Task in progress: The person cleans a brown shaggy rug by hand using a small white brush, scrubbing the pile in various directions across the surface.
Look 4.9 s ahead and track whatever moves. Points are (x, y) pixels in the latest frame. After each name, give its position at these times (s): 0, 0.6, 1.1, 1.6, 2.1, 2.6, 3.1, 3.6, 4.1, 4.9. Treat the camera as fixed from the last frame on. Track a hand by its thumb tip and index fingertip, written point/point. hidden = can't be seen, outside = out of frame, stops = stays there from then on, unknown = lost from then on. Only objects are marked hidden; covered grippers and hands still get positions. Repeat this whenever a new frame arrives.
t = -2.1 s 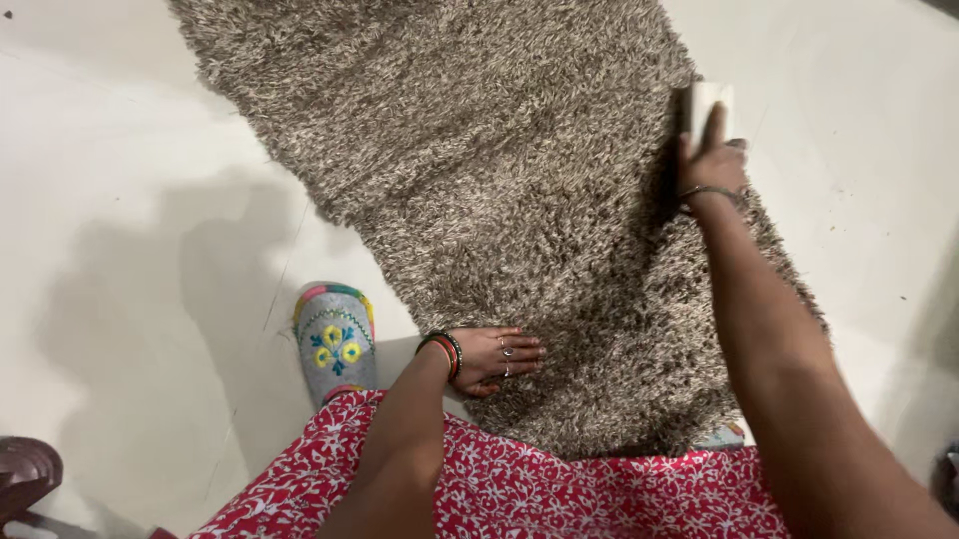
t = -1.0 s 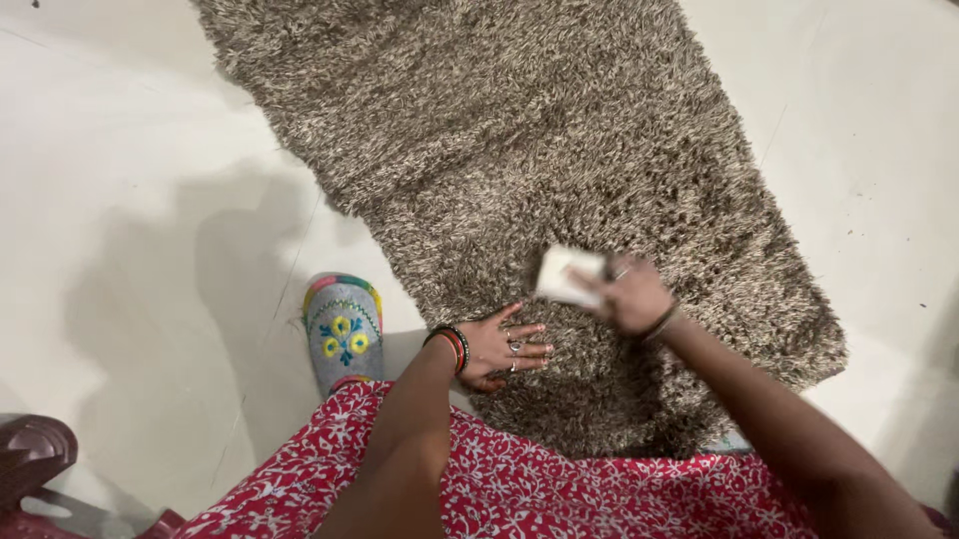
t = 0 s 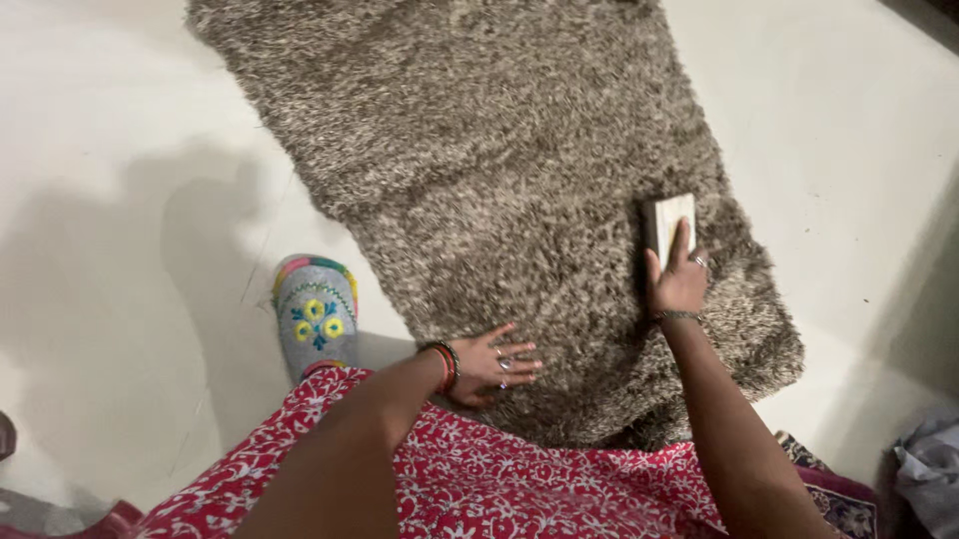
small white scrub brush: (673, 229) (661, 232) (646, 206) (456, 257) (741, 172) (710, 212) (470, 243) (722, 141) (546, 188) (612, 193)
left hand: (490, 404)/(533, 379) (417, 221)/(400, 179) (411, 227)/(401, 186) (406, 224)/(394, 181) (402, 229)/(388, 186) (417, 229)/(390, 184) (401, 230)/(386, 181) (403, 232)/(390, 183) (404, 235)/(391, 183) (415, 233)/(408, 188)
right hand: (650, 251)/(688, 217) (636, 243)/(677, 220) (632, 215)/(653, 203) (461, 274)/(473, 238) (719, 177)/(756, 155) (689, 223)/(711, 208) (464, 260)/(473, 228) (699, 149)/(741, 122) (542, 219)/(553, 184) (595, 213)/(624, 174)

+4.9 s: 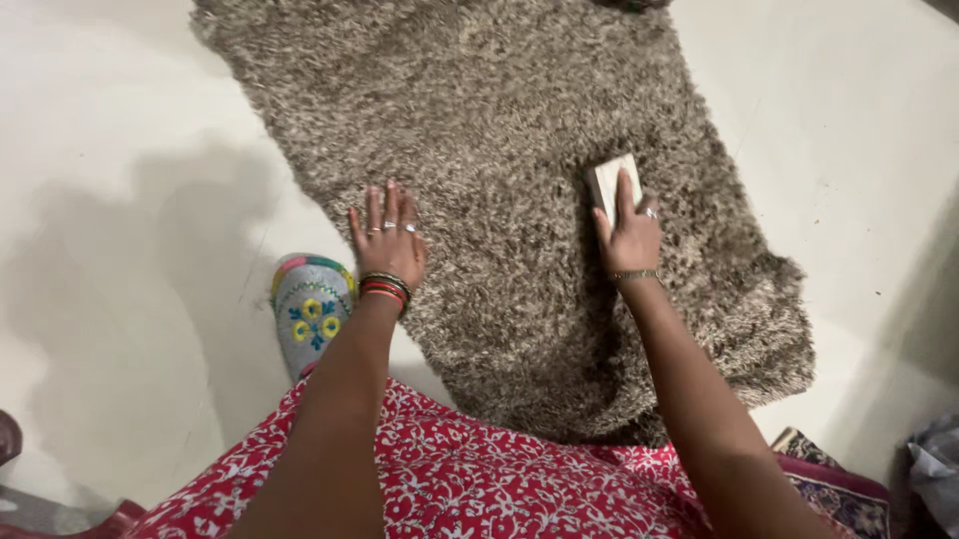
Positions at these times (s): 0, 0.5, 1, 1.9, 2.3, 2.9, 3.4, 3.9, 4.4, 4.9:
small white scrub brush: (616, 189) (611, 244) (736, 167) (716, 177) (566, 192) (439, 266) (704, 132) (710, 178) (487, 246) (683, 160)
brown shaggy rug: (512, 202) (535, 205) (535, 205) (535, 205) (535, 205) (535, 205) (535, 205) (530, 215) (546, 203) (546, 203)
left hand: (418, 234)/(410, 190) (496, 355)/(530, 341) (492, 359)/(525, 345) (492, 353)/(528, 343) (494, 353)/(530, 342) (498, 355)/(531, 344) (499, 357)/(532, 345) (493, 308)/(503, 268) (404, 235)/(373, 201) (402, 237)/(372, 200)
right hand: (599, 210)/(627, 170) (588, 265)/(617, 230) (701, 179)/(738, 152) (677, 191)/(716, 168) (561, 225)/(584, 208) (456, 288)/(449, 246) (678, 153)/(715, 113) (688, 195)/(722, 160) (496, 276)/(500, 242) (659, 187)/(679, 171)

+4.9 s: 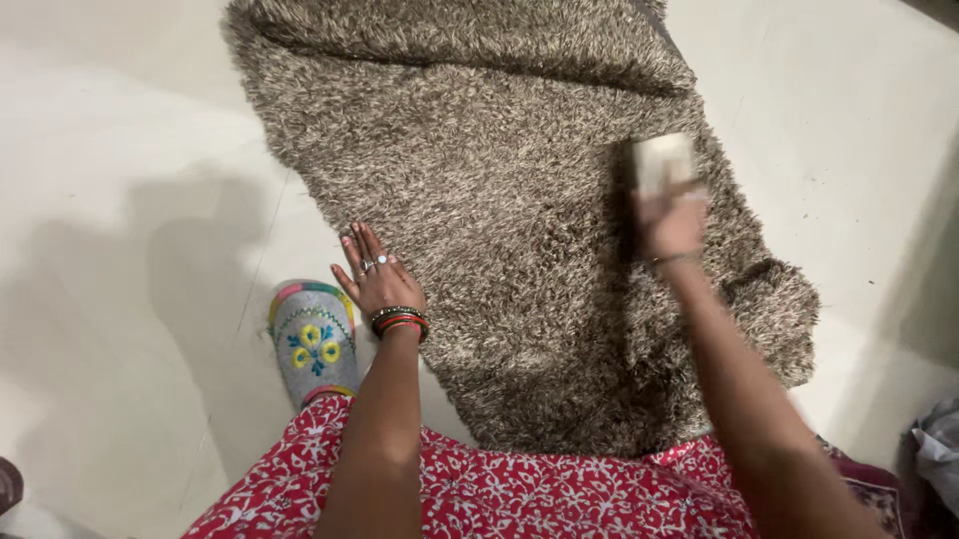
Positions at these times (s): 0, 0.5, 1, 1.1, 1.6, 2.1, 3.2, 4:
small white scrub brush: (664, 168) (680, 157) (440, 266) (492, 229) (608, 170) (732, 141) (628, 201) (626, 269)
brown shaggy rug: (521, 216) (521, 216) (521, 216) (521, 216) (521, 216) (521, 216) (521, 216) (547, 244)
left hand: (391, 258)/(358, 223) (391, 259)/(360, 225) (395, 259)/(363, 224) (395, 262)/(361, 226) (398, 268)/(363, 227) (394, 267)/(361, 229) (408, 263)/(381, 223) (445, 285)/(427, 248)
right hand: (643, 195)/(661, 178) (652, 180)/(672, 152) (448, 290)/(446, 251) (495, 257)/(500, 223) (588, 199)/(615, 178) (703, 151)/(712, 144) (628, 218)/(645, 190) (605, 285)/(636, 249)

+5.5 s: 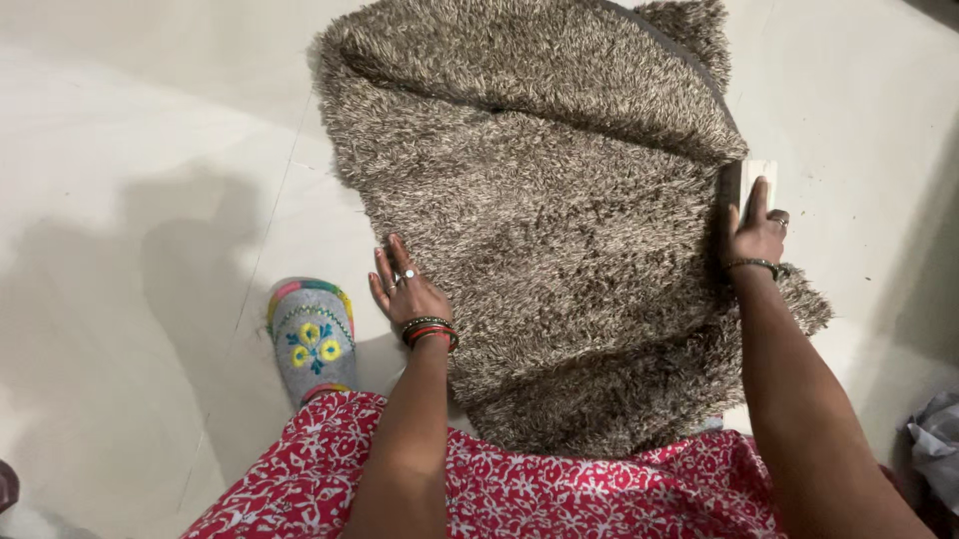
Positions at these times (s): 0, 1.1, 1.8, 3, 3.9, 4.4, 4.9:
small white scrub brush: (755, 192) (549, 226) (764, 186) (696, 268) (700, 271) (486, 304) (730, 199)
brown shaggy rug: (557, 228) (557, 228) (557, 228) (574, 243) (565, 219) stops
left hand: (422, 281)/(388, 237) (422, 283)/(388, 240) (426, 289)/(392, 243) (475, 91)/(476, 22) (504, 352)/(544, 329) (495, 412)/(524, 397) (493, 402)/(528, 390)
right hand: (724, 208)/(754, 178) (550, 259)/(572, 236) (730, 201)/(776, 184) (666, 285)/(713, 260) (672, 287)/(717, 265) (503, 330)/(499, 298) (704, 219)/(733, 189)

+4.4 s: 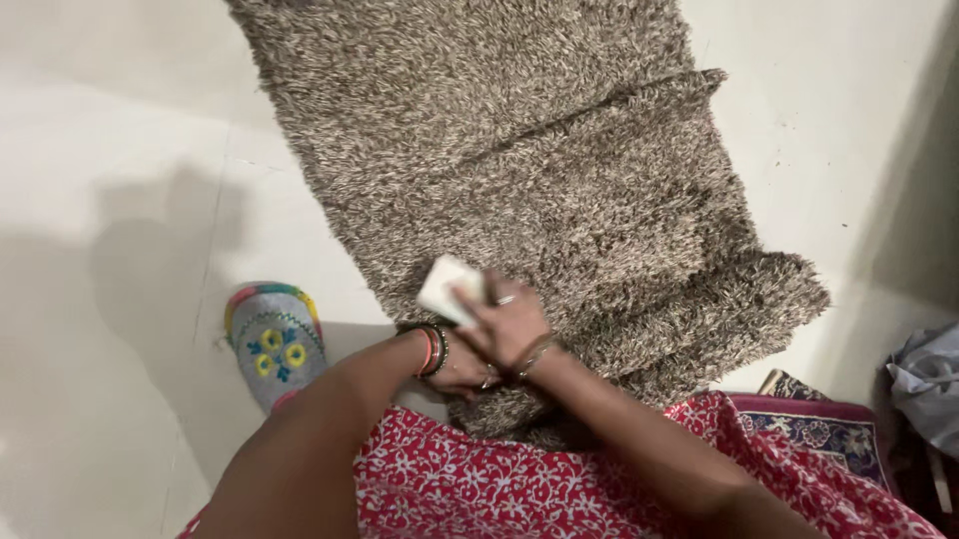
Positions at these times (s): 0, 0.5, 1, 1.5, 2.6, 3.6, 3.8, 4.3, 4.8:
small white scrub brush: (454, 290) (700, 160) (628, 202) (469, 273) (696, 123) (736, 162) (731, 184) (541, 248) (737, 120)
left hand: (475, 398)/(504, 379) (472, 387)/(507, 373) (466, 382)/(497, 367) (467, 377)/(499, 366) (465, 381)/(510, 371) (483, 374)/(520, 343) (483, 330)/(514, 292) (485, 367)/(511, 346) (485, 378)/(514, 352)
right hand: (473, 317)/(467, 284) (674, 183)/(702, 149) (614, 224)/(633, 215) (494, 286)/(497, 269) (672, 144)/(697, 130) (719, 178)/(753, 152) (711, 204)/(749, 173) (548, 278)/(556, 270) (712, 146)/(743, 109)

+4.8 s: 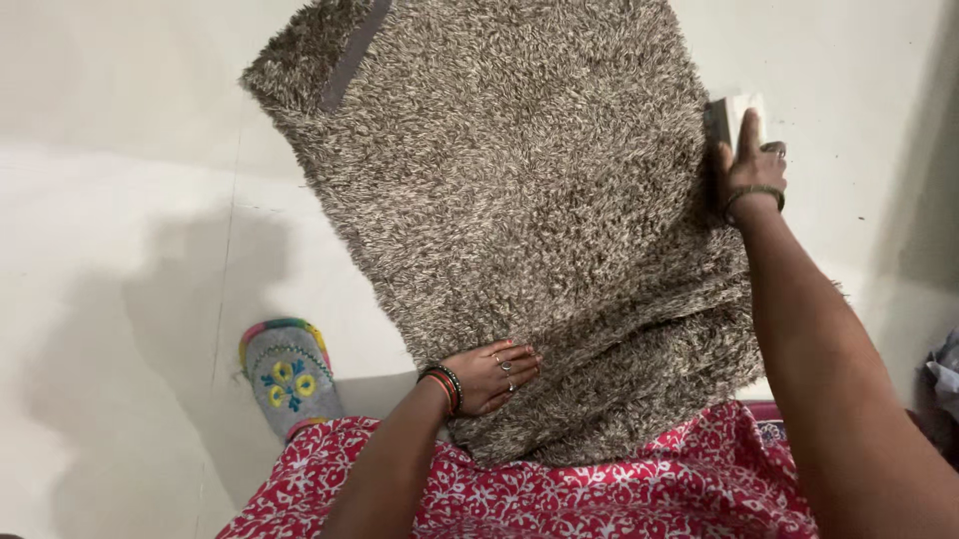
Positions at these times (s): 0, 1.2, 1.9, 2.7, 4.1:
small white scrub brush: (739, 127) (478, 267) (666, 142) (442, 287) (544, 219)
left hand: (507, 397)/(534, 369) (510, 391)/(536, 361) (517, 370)/(531, 329) (423, 282)/(381, 250) (405, 287)/(368, 253)
right hand: (715, 153)/(743, 116) (502, 294)/(502, 257) (649, 171)/(679, 131) (467, 306)/(461, 266) (538, 248)/(556, 238)

